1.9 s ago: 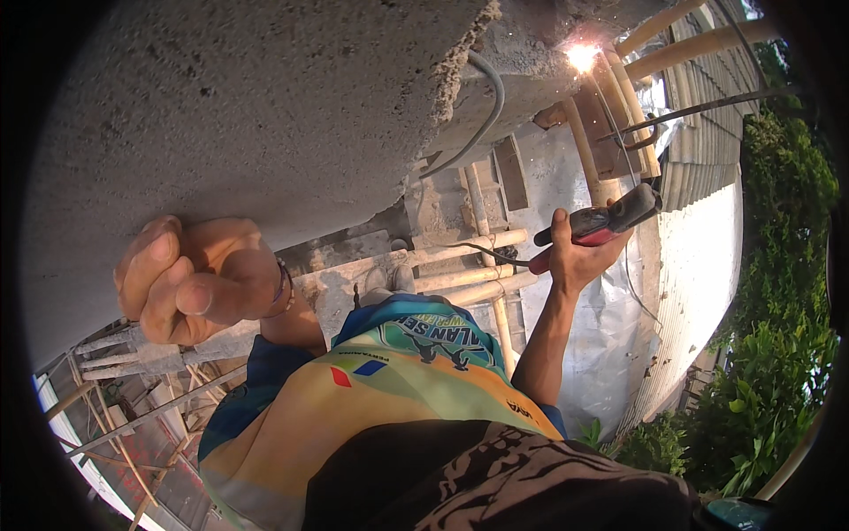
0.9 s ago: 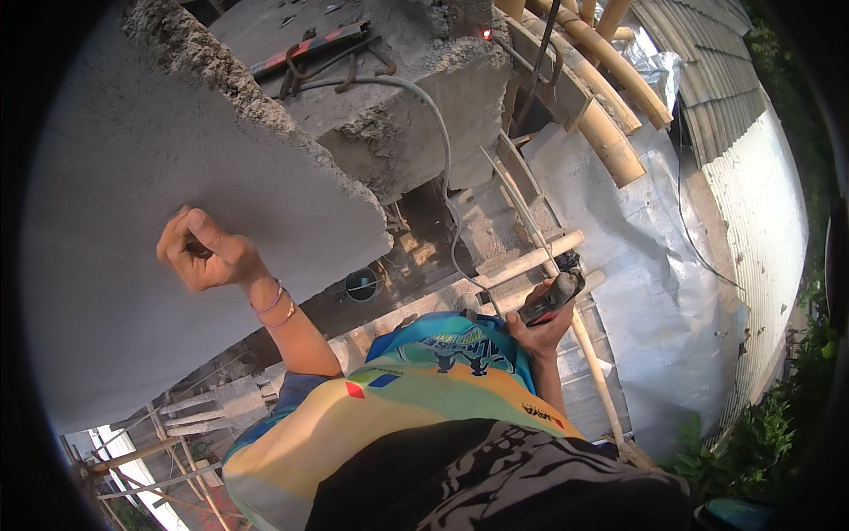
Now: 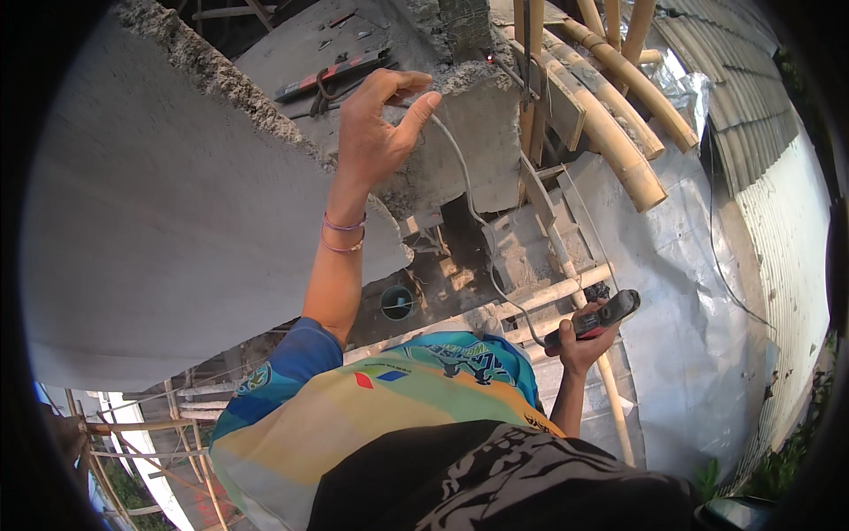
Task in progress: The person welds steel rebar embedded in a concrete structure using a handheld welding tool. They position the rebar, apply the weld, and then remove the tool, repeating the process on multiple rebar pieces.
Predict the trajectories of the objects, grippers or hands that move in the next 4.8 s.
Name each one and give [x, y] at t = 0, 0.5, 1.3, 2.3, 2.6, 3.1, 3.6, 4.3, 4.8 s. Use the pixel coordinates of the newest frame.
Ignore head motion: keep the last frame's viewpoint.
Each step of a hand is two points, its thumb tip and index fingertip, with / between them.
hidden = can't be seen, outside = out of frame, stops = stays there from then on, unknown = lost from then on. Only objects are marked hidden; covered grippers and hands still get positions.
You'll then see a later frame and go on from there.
red and black welding electrode holder: [593, 320] [611, 372] [582, 348] [651, 289] [659, 266] [676, 238] [680, 261] [657, 266] [668, 253]
left hand: [436, 100]/[424, 86] [229, 154]/[228, 174] [260, 202]/[261, 196] [253, 164]/[243, 176] [264, 140]/[220, 160] [263, 138]/[222, 155] outside outside outside
right hand: [561, 320]/[600, 302] [607, 362]/[629, 358] [630, 362]/[608, 334] [705, 284]/[676, 267] [703, 252]/[676, 244] [711, 217]/[686, 215] [721, 243]/[694, 239] [704, 251]/[674, 242] [713, 237]/[682, 229]

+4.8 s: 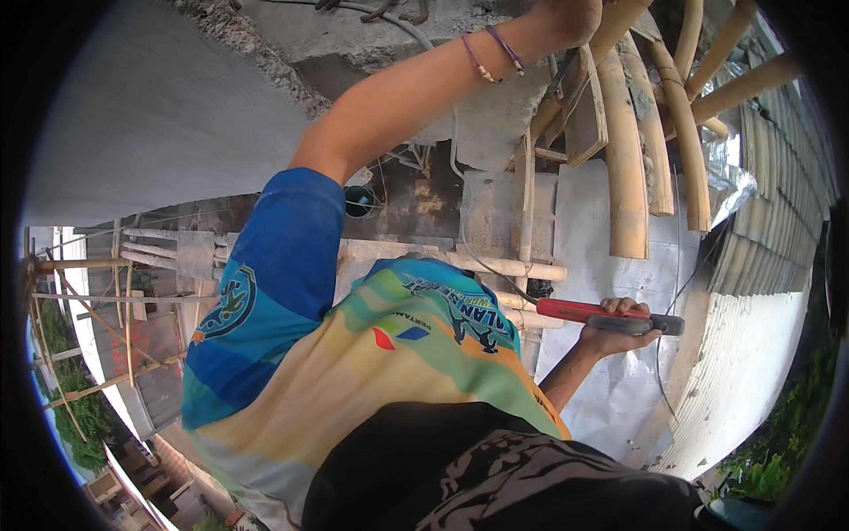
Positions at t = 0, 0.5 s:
right hand: [661, 336]/[638, 307] [645, 362]/[631, 311]

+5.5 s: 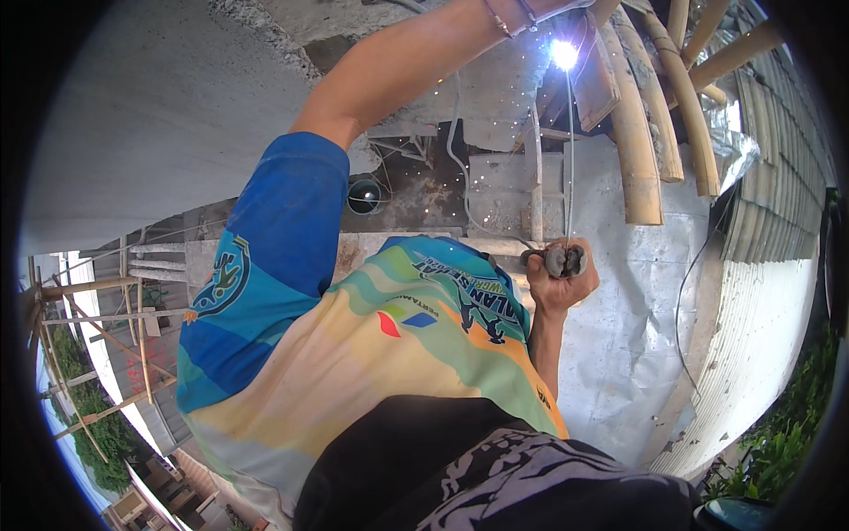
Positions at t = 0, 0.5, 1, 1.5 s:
red and black welding electrode holder: [562, 259] [562, 245] [562, 240] [608, 302]
right hand: [520, 249]/[553, 246] [521, 234]/[554, 231] [521, 231]/[555, 226] [609, 327]/[615, 290]

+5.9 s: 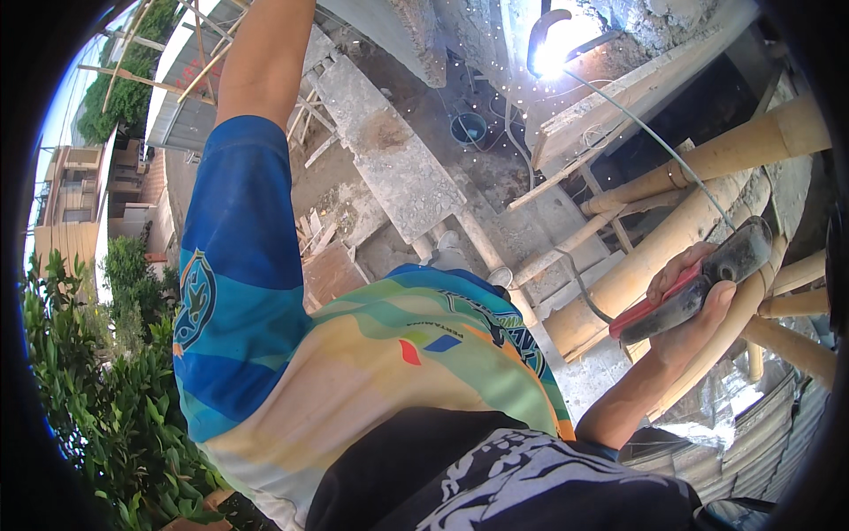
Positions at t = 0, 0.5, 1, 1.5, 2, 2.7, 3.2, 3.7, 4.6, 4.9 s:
red and black welding electrode holder: [692, 283] [689, 281] [686, 288] [620, 386] [522, 382] [511, 389] [506, 421] [508, 424] [509, 407] [505, 402]
right hand: [735, 288]/[688, 253] [729, 283]/[684, 251] [732, 303]/[689, 258] [671, 456]/[665, 375] [554, 470]/[567, 392] [544, 472]/[557, 410] [525, 486]/[538, 438] [531, 486]/[540, 439] [531, 478]/[539, 438] [531, 472]/[532, 432]

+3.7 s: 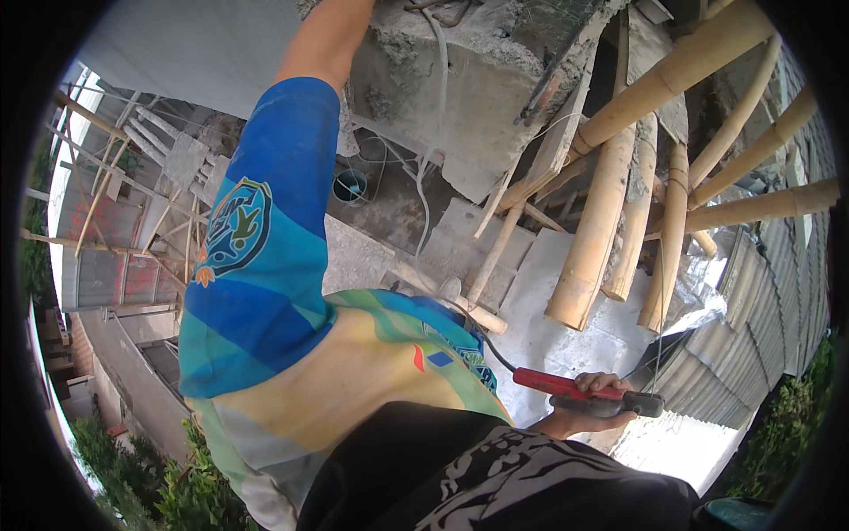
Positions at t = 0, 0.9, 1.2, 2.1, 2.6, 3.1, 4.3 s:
red and black welding electrode holder: [588, 393] [574, 385] [569, 384] [561, 376] [567, 372] hidden [540, 298]
long-handled steel pincers: hidden hidden hidden outside outside hidden [514, 148]
right hand: [636, 416]/[617, 384] [625, 417]/[611, 388] [623, 412]/[604, 388] [625, 397]/[604, 376] [624, 386]/[601, 364] [619, 383]/[598, 362] [604, 343]/[584, 288]

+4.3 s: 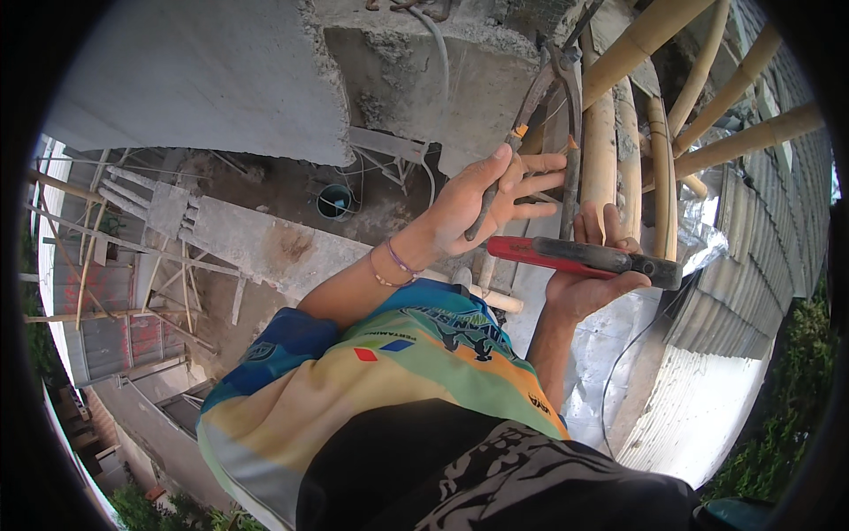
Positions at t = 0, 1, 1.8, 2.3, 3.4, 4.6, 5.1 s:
red and black welding electrode holder: [584, 259] [623, 278] [616, 287] [562, 305] [617, 248] [624, 213] [624, 213]
long-handled steel pincers: [544, 126] [556, 88] [569, 107] [502, 142] [389, 110] [436, 57] [491, 35]
left hand: [497, 138]/[504, 197] [465, 43]/[448, 91] [534, 105]/[510, 150] [482, 218]/[518, 172] [410, 157]/[416, 150] [406, 85]/[411, 108] outside
right hand: [649, 285]/[618, 241] [700, 318]/[669, 263] [697, 333]/[672, 279] [627, 347]/[594, 290] [666, 243]/[650, 234] [425, 160]/[459, 125] [427, 64]/[428, 68]

